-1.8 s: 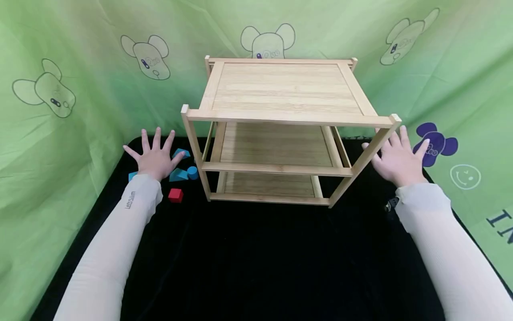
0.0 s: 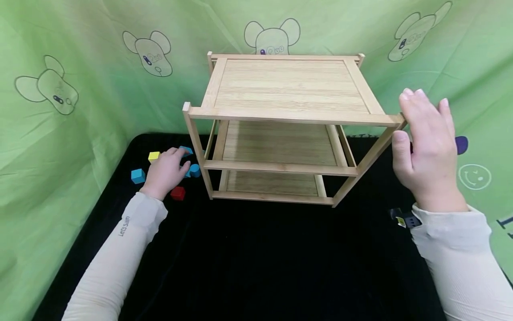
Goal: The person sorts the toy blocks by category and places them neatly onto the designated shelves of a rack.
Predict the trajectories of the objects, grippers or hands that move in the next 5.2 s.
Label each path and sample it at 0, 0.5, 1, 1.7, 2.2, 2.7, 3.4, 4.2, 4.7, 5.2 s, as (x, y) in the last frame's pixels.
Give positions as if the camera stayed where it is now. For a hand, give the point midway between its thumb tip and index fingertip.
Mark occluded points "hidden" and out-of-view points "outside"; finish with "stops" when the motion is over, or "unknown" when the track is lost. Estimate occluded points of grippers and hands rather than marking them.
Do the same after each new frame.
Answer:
red cube: (178, 193) (178, 193) (178, 193) (178, 193) (178, 193) (179, 193) (182, 192) (185, 188) (185, 185) (184, 179)
left hand: (201, 157) (199, 168) (192, 179) (189, 190) (190, 191) (190, 192) (194, 192) (197, 188) (198, 185) (197, 177)

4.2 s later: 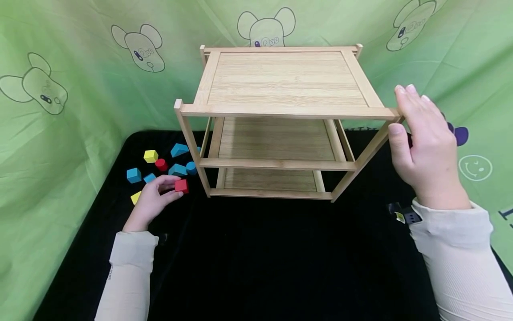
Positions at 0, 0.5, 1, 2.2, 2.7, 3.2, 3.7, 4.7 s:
red cube: (182, 186) (182, 183) (179, 178) (186, 173) (199, 173) (212, 167) (223, 160) (258, 146)
left hand: (194, 186) (195, 183) (193, 175) (199, 171) (212, 170) (224, 165) (236, 158) (271, 144)

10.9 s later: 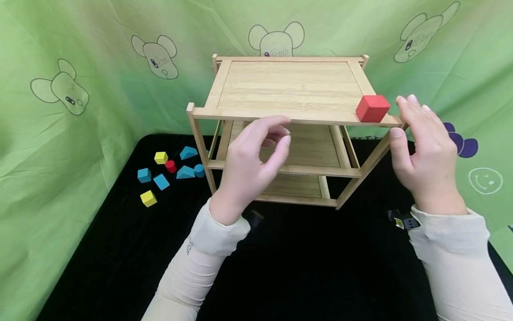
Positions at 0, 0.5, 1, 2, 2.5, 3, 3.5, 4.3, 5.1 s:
left hand: (299, 130) (254, 135) (210, 135) (182, 147) (161, 157) (155, 174) (162, 187) (161, 198) (165, 192)

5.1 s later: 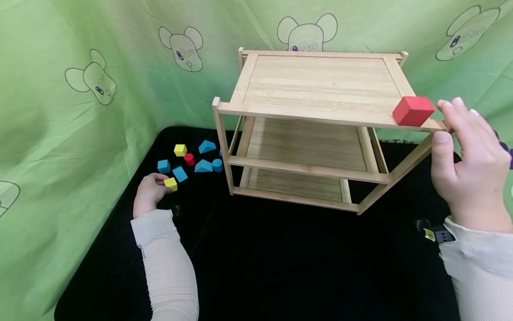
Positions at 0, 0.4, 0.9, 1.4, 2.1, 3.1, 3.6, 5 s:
yellow cube: (171, 185) (175, 177) (180, 168) (187, 160) (192, 152) (192, 146) (195, 143) (237, 146)
left hand: (183, 184) (187, 177) (192, 167) (199, 160) (205, 151) (205, 144) (207, 141) (249, 145)

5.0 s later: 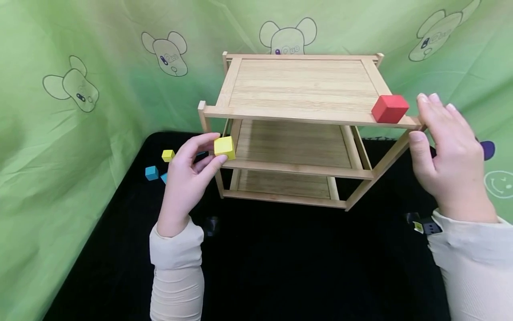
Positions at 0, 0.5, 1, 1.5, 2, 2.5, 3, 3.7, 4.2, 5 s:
yellow cube: (224, 148) (243, 145) (259, 135) (277, 124) (302, 109) (326, 95) (337, 96) (343, 102) (343, 106) (342, 107)
left hand: (236, 147) (255, 144) (271, 134) (289, 124) (314, 108) (336, 93) (347, 93) (355, 97) stops

